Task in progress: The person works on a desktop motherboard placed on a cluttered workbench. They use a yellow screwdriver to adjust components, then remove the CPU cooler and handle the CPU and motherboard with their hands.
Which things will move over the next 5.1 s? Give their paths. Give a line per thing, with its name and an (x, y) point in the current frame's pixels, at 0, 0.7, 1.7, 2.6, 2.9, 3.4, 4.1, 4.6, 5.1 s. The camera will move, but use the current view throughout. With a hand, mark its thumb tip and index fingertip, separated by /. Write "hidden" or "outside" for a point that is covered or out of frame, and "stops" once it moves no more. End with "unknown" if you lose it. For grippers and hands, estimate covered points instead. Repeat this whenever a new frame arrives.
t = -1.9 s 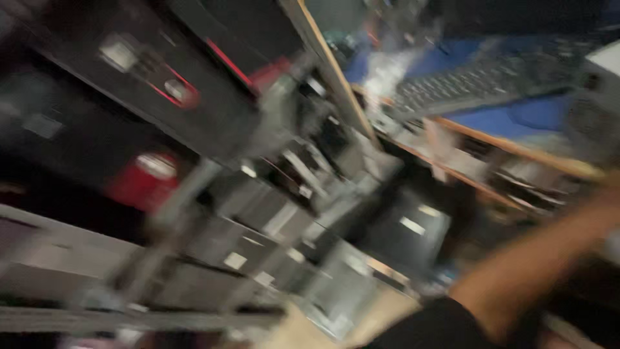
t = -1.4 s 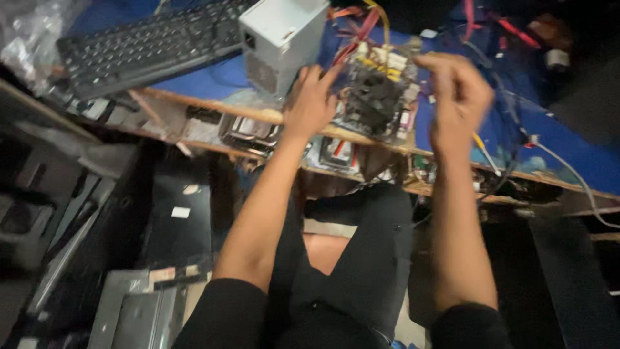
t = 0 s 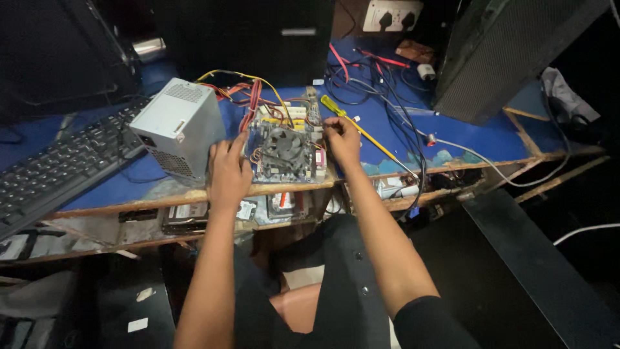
multicolored power supply cable bundle: (249, 92) (249, 92) (249, 92) (258, 81) (239, 48) (201, 64) (220, 54) (229, 69) (235, 68)
left hand: (243, 160)/(244, 131) (241, 153)/(232, 123) (244, 150)/(234, 123) (244, 150)/(242, 129) (244, 152)/(241, 130) (247, 153)/(243, 131) (247, 150)/(241, 129) (253, 153)/(252, 126) (249, 149)/(236, 127)
right hand: (329, 128)/(327, 123) (335, 120)/(334, 116) (323, 136)/(318, 120) (320, 76)/(319, 75) outside (216, 79)/(205, 62) (242, 5)/outside (227, 59)/(244, 70) (252, 77)/(258, 95)

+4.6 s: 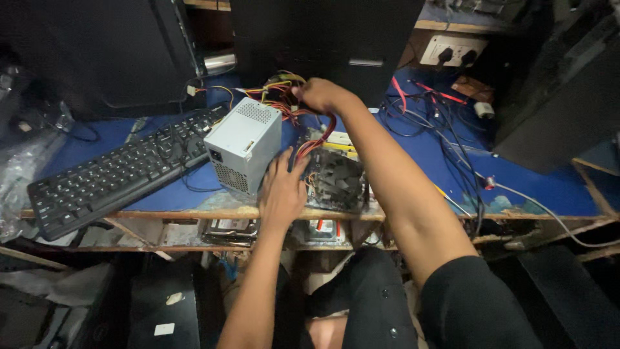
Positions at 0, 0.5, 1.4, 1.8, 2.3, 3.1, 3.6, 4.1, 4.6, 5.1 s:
left hand: (301, 183)/(305, 156) (297, 178)/(287, 154) (299, 178)/(301, 148) (303, 174)/(291, 152) (333, 205)/(306, 165) (289, 175)/(289, 149) (284, 166)/(285, 147) (292, 170)/(287, 146) (295, 171)/(290, 146) (297, 172)/(291, 146)
right hand: (287, 87)/(300, 97) (310, 108)/(312, 124) (316, 191)/(337, 144) (311, 188)/(343, 150) (383, 175)/(391, 172) (398, 186)/(398, 183) (403, 182)/(404, 177) (408, 176)/(409, 170) (391, 165)/(394, 162) (380, 171)/(381, 166)

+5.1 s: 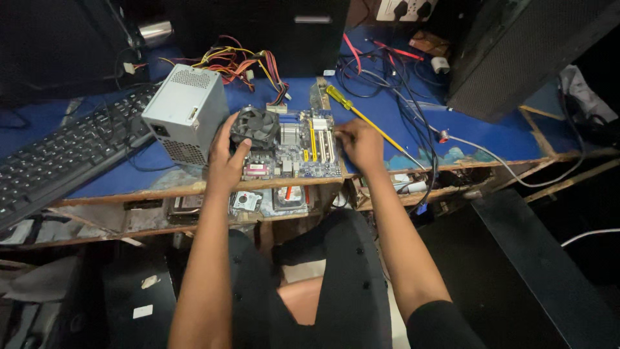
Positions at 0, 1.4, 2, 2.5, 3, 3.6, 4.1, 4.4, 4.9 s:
silver coin cell battery: (348, 135) (348, 135) (348, 135) (348, 135) (348, 135) (348, 135) (348, 135) (348, 135) (335, 125)
right hand: (337, 133)/(337, 129) (343, 141)/(336, 129) (342, 126)/(340, 122) (338, 137)/(338, 132) (342, 131)/(342, 127) (345, 130)/(346, 126) (364, 121)/(362, 118) (352, 144)/(351, 142) (346, 135)/(347, 130)

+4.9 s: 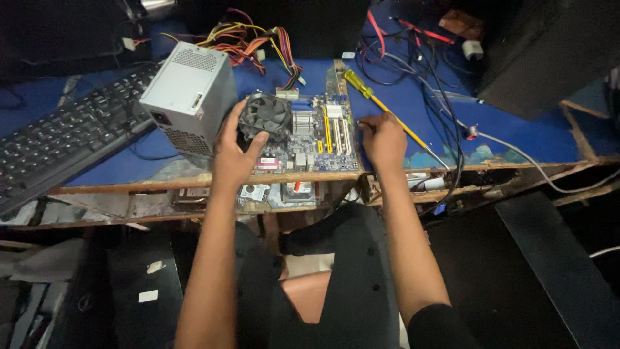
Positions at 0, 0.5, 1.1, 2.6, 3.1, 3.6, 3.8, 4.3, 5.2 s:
silver coin cell battery: (361, 124) (332, 122) hidden hidden hidden hidden hidden hidden hidden
left hand: (265, 134)/(245, 101) (268, 131)/(245, 98) (267, 130)/(245, 97) (267, 129)/(246, 97) (266, 129)/(246, 98) (267, 130)/(247, 99) (267, 131)/(247, 99) (265, 132)/(247, 100) (295, 130)/(238, 104)
right hand: (365, 127)/(366, 121) (335, 122)/(333, 116) (327, 128)/(325, 123) (327, 135)/(325, 128) (331, 138)/(324, 129) (326, 134)/(327, 131) (330, 135)/(327, 131) (386, 108)/(381, 104) (351, 122)/(347, 120)

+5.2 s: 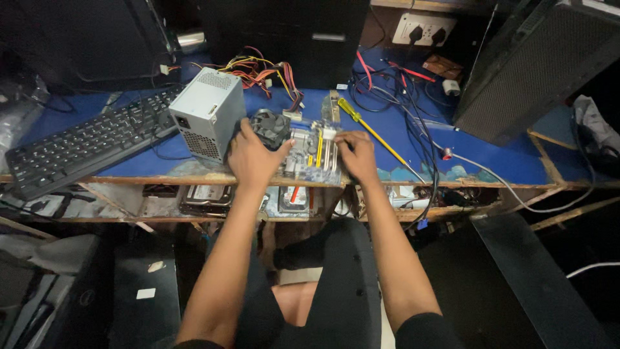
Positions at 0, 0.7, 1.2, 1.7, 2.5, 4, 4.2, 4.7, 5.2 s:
left hand: (290, 145)/(244, 121) (283, 132)/(258, 95) (280, 133)/(262, 101) (277, 154)/(252, 112) stops
right hand: (340, 142)/(337, 141) (395, 123)/(375, 142) (368, 140)/(360, 144) (336, 150)/(336, 144) (308, 158)/(301, 148) (306, 158)/(308, 155) (307, 160)/(306, 155) (309, 158)/(305, 154) (305, 152)/(308, 151)

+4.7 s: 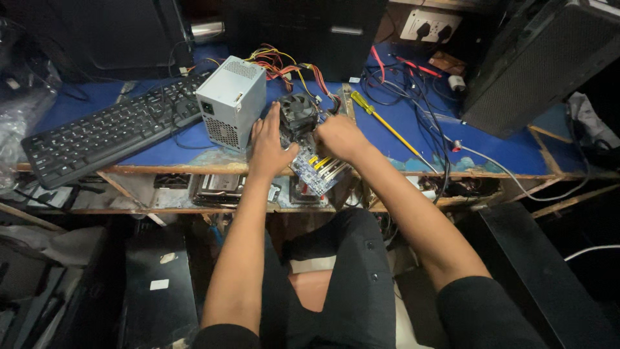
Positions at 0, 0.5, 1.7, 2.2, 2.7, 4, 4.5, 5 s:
small square silver heatsink: hidden hidden (318, 135) (320, 131) (321, 131) (369, 124) (314, 126) (309, 134)
left hand: (296, 146)/(275, 103) (296, 147)/(275, 103) (295, 145)/(274, 102) (296, 144)/(274, 102) (296, 143)/(274, 101) (293, 145)/(274, 104) (307, 149)/(297, 114) (302, 150)/(300, 125)
right hand: (326, 149)/(322, 145) (321, 143)/(324, 142) (309, 145)/(321, 123) (313, 136)/(321, 118) (315, 138)/(323, 120) (381, 116)/(364, 109) (327, 119)/(316, 112) (307, 135)/(307, 119)

